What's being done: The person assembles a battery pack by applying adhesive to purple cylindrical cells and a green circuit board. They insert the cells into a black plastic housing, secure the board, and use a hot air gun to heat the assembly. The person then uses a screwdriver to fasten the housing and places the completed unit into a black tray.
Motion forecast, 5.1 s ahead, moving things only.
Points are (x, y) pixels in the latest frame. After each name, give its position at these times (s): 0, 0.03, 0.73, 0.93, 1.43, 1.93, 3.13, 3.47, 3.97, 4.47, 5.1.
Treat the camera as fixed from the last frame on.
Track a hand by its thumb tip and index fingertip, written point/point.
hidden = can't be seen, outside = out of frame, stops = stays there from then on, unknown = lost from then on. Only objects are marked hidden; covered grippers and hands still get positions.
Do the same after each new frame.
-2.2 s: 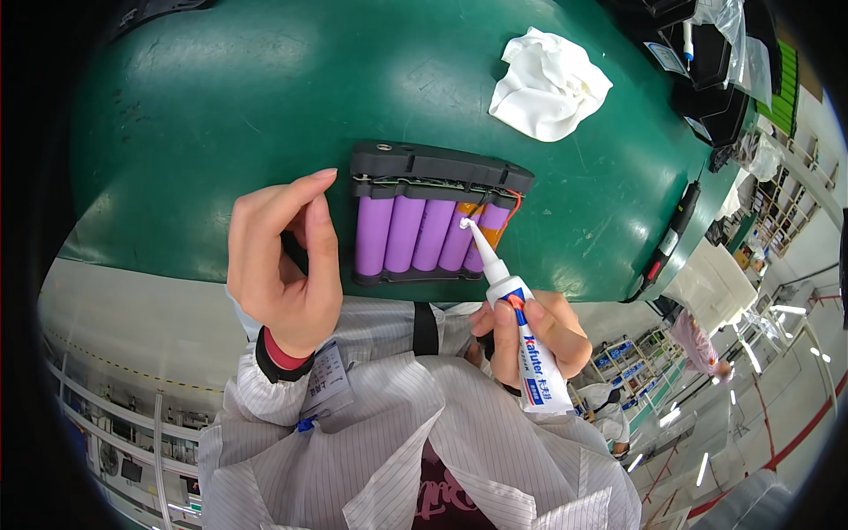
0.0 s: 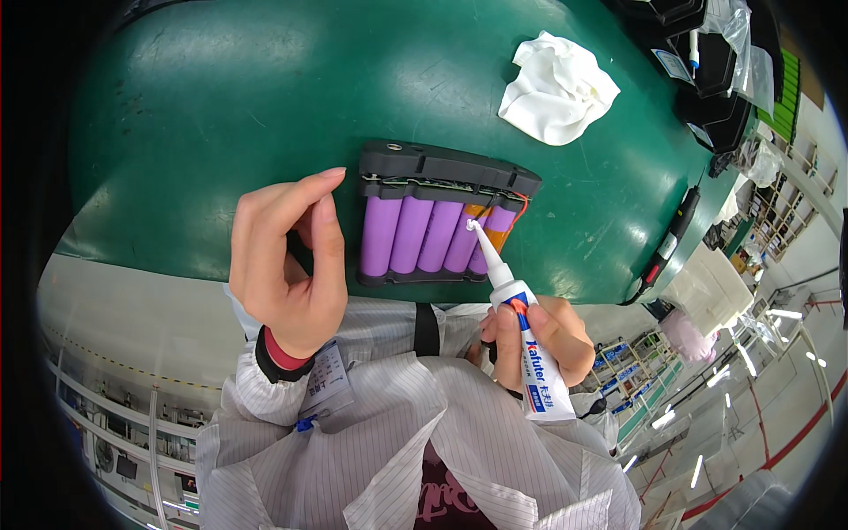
white adhesive tube: (527, 334) (528, 334) (582, 306) (592, 303) (589, 301) (576, 288) (606, 199) stops
purple battery pack with black cover: (441, 216) (441, 216) (441, 216) (441, 216) (441, 216) (441, 216) (512, 263) (532, 289) (447, 279) (486, 279) hidden
left hand: (318, 195)/(329, 170) (318, 195)/(329, 170) (296, 197)/(302, 163) (280, 198)/(287, 159) (263, 194)/(266, 155) (309, 188)/(323, 155) (471, 323)/(493, 283) (457, 332)/(509, 336) (386, 293)/(419, 246) (448, 272)/(483, 266) unknown
right hand: (496, 306)/(534, 307) (497, 306)/(535, 307) (565, 305)/(598, 286) (567, 318)/(607, 291) (548, 332)/(570, 321) (501, 296)/(596, 267) (578, 245)/(581, 197) (580, 272)/(598, 224) (511, 289)/(544, 277) (522, 295)/(562, 281) (457, 264)/(465, 241)

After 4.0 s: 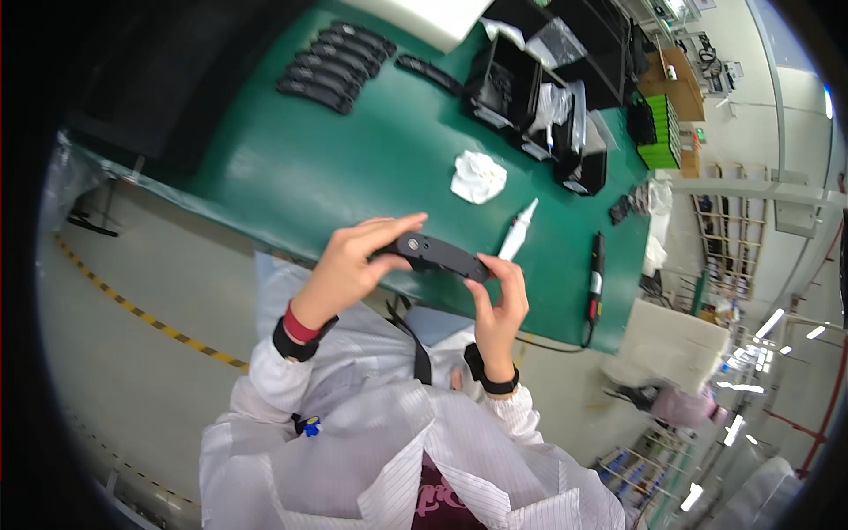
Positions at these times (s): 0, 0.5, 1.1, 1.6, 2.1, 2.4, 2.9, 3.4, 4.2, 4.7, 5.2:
purple battery pack with black cover: (435, 257) (452, 257) (147, 14) hidden hidden hidden hidden hidden hidden hidden hidden
curved black plastic cover: (429, 73) (429, 73) (429, 73) (429, 73) (429, 73) (429, 73) (429, 73) (429, 73) (427, 88) (410, 196) (409, 198)
left hand: (404, 261)/(425, 215) (434, 257)/(451, 242) unknown
right hand: (471, 280)/(486, 260) (477, 277)/(495, 258) (438, 284)/(441, 268) (408, 321)/(402, 306) (409, 332)/(408, 316) (412, 333)/(411, 321) (403, 332)/(403, 323) (424, 332)/(418, 322) (642, 232)/(628, 220) (557, 14)/(557, 21) (538, 7)/(540, 12)

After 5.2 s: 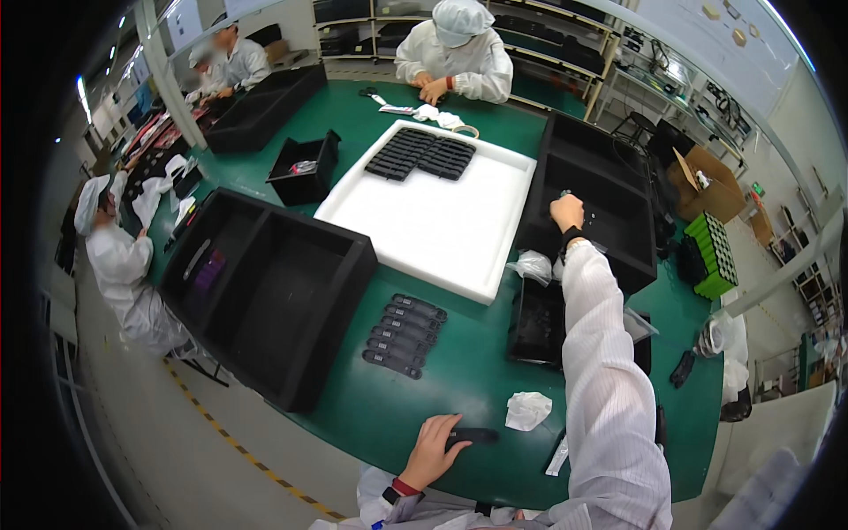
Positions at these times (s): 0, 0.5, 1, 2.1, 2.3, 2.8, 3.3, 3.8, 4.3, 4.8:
purple battery pack with green circuit board: (566, 196) (551, 333) outside outside outside outside outside outside outside outside
left hand: (470, 442)/(460, 416) (450, 442)/(424, 408) outside outside outside outside outside outside/(499, 521) (484, 525)/(496, 514) (483, 524)/(496, 513)
right hand: (559, 200)/(563, 201) (571, 357)/(586, 330) outside outside outside outside outside outside outside outside

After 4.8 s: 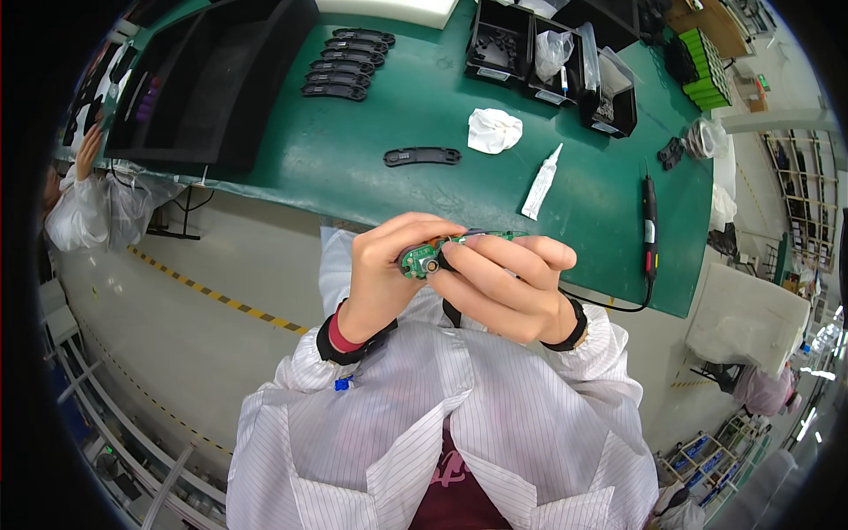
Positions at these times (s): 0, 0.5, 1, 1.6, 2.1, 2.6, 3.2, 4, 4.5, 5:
purple battery pack with green circuit board: (448, 250) (462, 244) (464, 240) (464, 240) (457, 241) (434, 222) (436, 214) (465, 266) (449, 234) (443, 243)
white screwdriver with blue cap: (563, 81) (563, 81) (563, 81) (563, 81) (563, 81) (563, 81) (596, 74) (567, 254) (589, 276) (510, 242)
left hand: (441, 253)/(455, 229) (437, 245)/(452, 222) (444, 246)/(450, 219) (443, 247)/(451, 221) (446, 250)/(450, 221) (437, 236)/(426, 213) (434, 233)/(422, 209) (459, 282)/(460, 254) (437, 251)/(433, 219) (442, 258)/(440, 228)
right hand: (458, 274)/(439, 266) (449, 267)/(444, 267) (446, 283)/(443, 284) (441, 280)/(446, 279) (469, 268)/(464, 266) (591, 105)/(590, 99) (603, 78)/(608, 81) (586, 281)/(591, 222) (609, 320)/(612, 246) (521, 264)/(495, 218)

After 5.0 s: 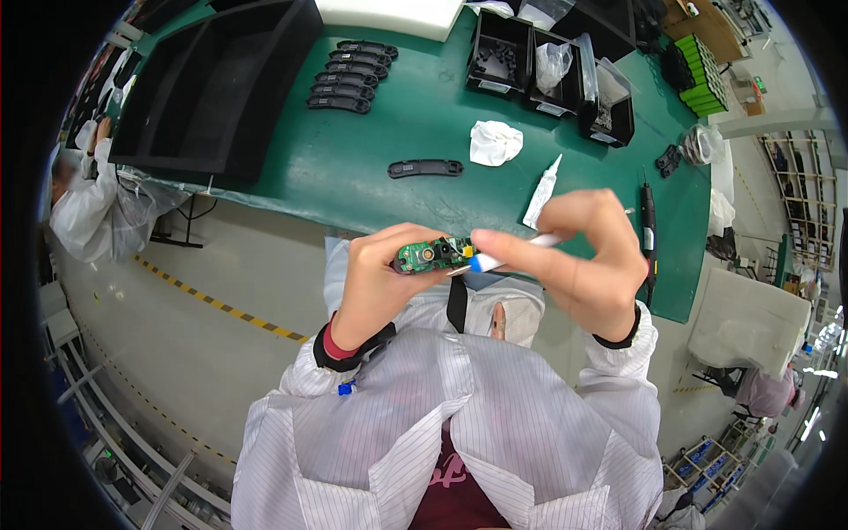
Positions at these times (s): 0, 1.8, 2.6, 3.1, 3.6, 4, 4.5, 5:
purple battery pack with green circuit board: (448, 253) (452, 254) (468, 249) (439, 229) (435, 220) (461, 257) (484, 283) (550, 202)
white screwdriver with blue cap: (514, 252) (496, 289) (495, 306) (605, 198) (568, 100) (561, 90) stops
left hand: (447, 268)/(445, 239) (446, 265)/(451, 241) (453, 263)/(451, 233) (442, 243)/(425, 227) (441, 239)/(430, 224) (451, 246)/(453, 227) (492, 272)/(492, 235) (410, 183)/(403, 150)
right hand: (524, 273)/(500, 229) (470, 294)/(447, 262) (456, 277)/(447, 270) (609, 172)/(603, 155) (579, 114)/(577, 78) (505, 229)/(497, 191) (490, 282)/(497, 241) (576, 213)/(567, 190)

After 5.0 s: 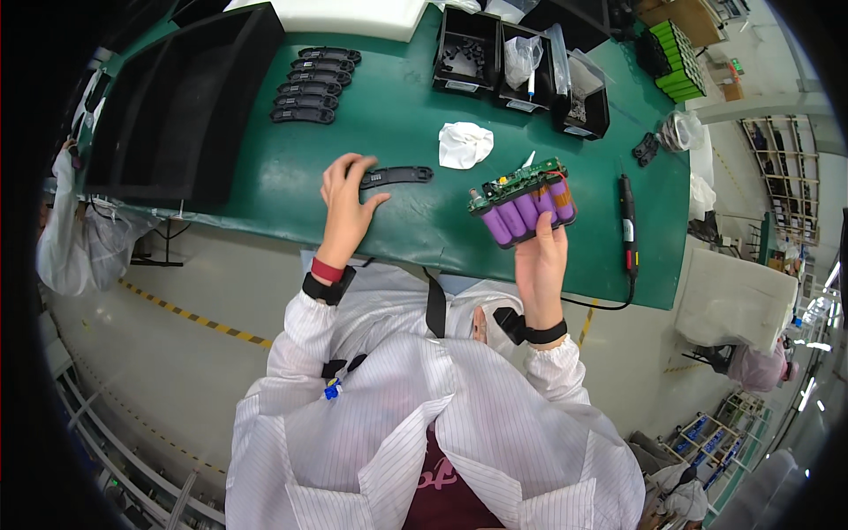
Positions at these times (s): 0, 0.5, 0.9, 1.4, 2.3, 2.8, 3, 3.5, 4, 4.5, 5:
purple battery pack with green circuit board: (523, 204) (553, 202) (543, 204) (472, 224) (450, 250) (459, 228) (463, 228) (395, 265) (345, 343) (354, 367) (401, 281)
curved black plastic cover: (395, 175) (399, 242) (366, 253) (390, 244) (380, 248) (408, 243) (410, 234) (377, 215) (344, 274) (358, 307) (419, 220)
left hand: (380, 193)/(370, 160) (390, 257)/(377, 226) (371, 270)/(365, 219) (390, 258)/(392, 217) (410, 266)/(406, 230) (413, 257)/(409, 215) (412, 244)/(385, 184) (456, 326)/(363, 203) (338, 426)/(284, 246) (345, 455)/(271, 275) (386, 336)/(342, 188)
right hand: (550, 214)/(541, 190) (590, 199)/(579, 173) (586, 204)/(583, 164) (497, 224)/(501, 174) (465, 269)/(474, 231) (465, 217)/(470, 193) (469, 222)/(477, 198) (419, 279)/(420, 249) (399, 391)/(417, 236) (405, 409)/(432, 275) (433, 330)/(474, 212)

